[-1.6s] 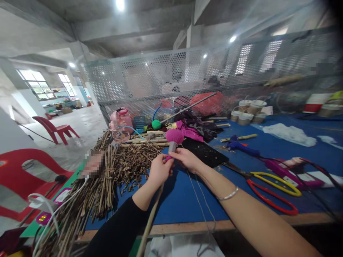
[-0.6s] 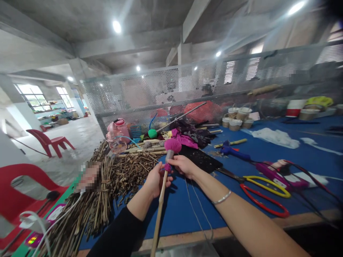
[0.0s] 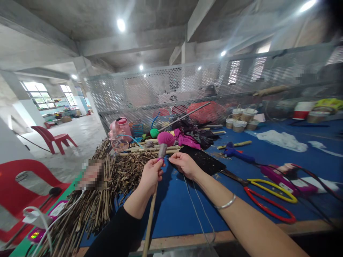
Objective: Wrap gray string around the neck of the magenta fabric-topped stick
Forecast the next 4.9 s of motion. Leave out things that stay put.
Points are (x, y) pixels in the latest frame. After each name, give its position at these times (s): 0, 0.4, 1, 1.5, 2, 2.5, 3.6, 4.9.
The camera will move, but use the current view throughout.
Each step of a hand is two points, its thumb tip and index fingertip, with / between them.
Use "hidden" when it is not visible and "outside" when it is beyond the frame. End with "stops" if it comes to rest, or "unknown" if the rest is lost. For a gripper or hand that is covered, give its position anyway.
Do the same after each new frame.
magenta fabric-topped stick: (155, 193) (156, 191) (155, 200) (155, 192) (164, 192) (154, 197) (155, 194) (166, 161)
left hand: (165, 158)/(162, 160) (165, 160)/(166, 164) (171, 163)/(167, 165) (165, 158)/(165, 161) (169, 163)/(176, 169) (164, 159)/(165, 168) (161, 158)/(163, 165) (169, 166)/(167, 161)

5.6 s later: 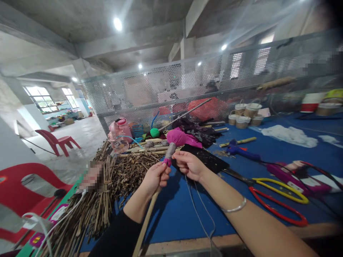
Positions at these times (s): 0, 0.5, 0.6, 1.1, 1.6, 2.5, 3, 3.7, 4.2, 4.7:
magenta fabric-topped stick: (156, 193) (156, 192) (160, 194) (163, 185) (163, 199) (157, 198) (159, 204) (162, 199) (155, 201) (160, 195)
gray string: (195, 206) (192, 206) (192, 209) (198, 211) (195, 206) (193, 213) (194, 214) (192, 208) (192, 206) (192, 201)
left hand: (169, 163)/(167, 165) (163, 163)/(167, 164) (165, 164)/(169, 167) (163, 160)/(164, 157) (173, 172)/(171, 171) (169, 165)/(168, 169) (172, 170)/(168, 172) (167, 166)/(176, 174) (169, 164)/(168, 171) (166, 163)/(171, 172)
right hand: (173, 156)/(175, 158) (169, 157)/(170, 159) (169, 157)/(169, 158) (170, 163)/(171, 163) (167, 165)/(170, 165) (169, 161)/(170, 160) (167, 161)/(170, 162) (170, 162)/(168, 162) (169, 160)/(170, 161) (165, 166)/(168, 169)

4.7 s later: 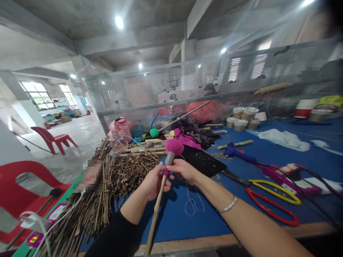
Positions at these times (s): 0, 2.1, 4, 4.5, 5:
magenta fabric-topped stick: (160, 195) (145, 195) (144, 203) (143, 208) (145, 209)
gray string: (191, 201) (196, 222) hidden hidden hidden
left hand: (166, 164)/(171, 172) (153, 156)/(155, 164) (152, 159)/(155, 166) (154, 159)/(156, 166) (159, 160)/(161, 168)
right hand: (166, 166)/(168, 169) (172, 143)/(176, 144) unknown

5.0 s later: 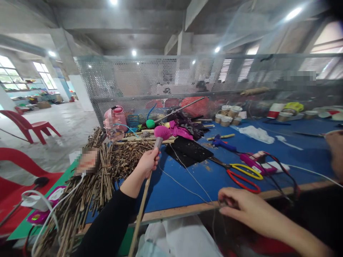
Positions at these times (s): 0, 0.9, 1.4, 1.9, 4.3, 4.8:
magenta fabric-topped stick: (146, 187) (148, 181) (158, 174) (164, 177) (177, 181) (178, 178)
gray string: hidden (188, 184) (191, 182) (190, 184) (194, 191) (192, 188)
left hand: (159, 146)/(160, 154) (159, 146)/(159, 154) (164, 138)/(164, 149) (158, 140)/(171, 152) (188, 152)/(193, 157) (187, 150)/(191, 155)

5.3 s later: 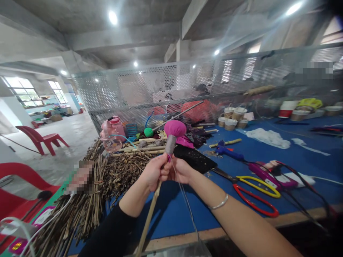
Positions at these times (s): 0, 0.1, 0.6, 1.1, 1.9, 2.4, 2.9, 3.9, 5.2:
magenta fabric-topped stick: (158, 188) (153, 187) (148, 192) (157, 200) (161, 208) (158, 192) (156, 188) (151, 193) (153, 204)
gray string: (187, 206) (186, 206) (189, 204) (189, 208) (190, 209) (188, 196) (191, 202) stops
left hand: (168, 155)/(173, 160) (165, 153)/(166, 159) (155, 152)/(158, 161) (163, 158)/(166, 172) (172, 165)/(175, 174) (169, 164)/(170, 171) (155, 131)/(153, 128) (164, 158)/(160, 159) (167, 163)/(165, 165)

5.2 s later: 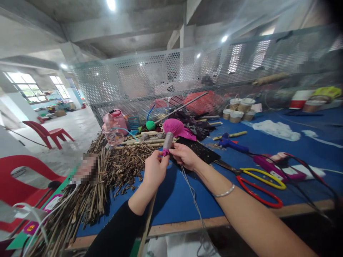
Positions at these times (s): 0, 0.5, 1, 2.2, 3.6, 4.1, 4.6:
magenta fabric-topped stick: (155, 194) (161, 185) (154, 190) (156, 190) (156, 185) stops
left hand: (169, 155)/(167, 157) (171, 152)/(174, 157) (168, 152)/(165, 155) (168, 152)/(167, 155) (163, 148)/(165, 157) (164, 152)/(166, 157) (167, 149)/(169, 158)
right hand: (169, 150)/(167, 148) (171, 149)/(171, 151) (169, 150)/(172, 153) (165, 152)/(168, 153) (169, 150)/(173, 152) (171, 149)/(174, 150) (167, 152)/(170, 154)

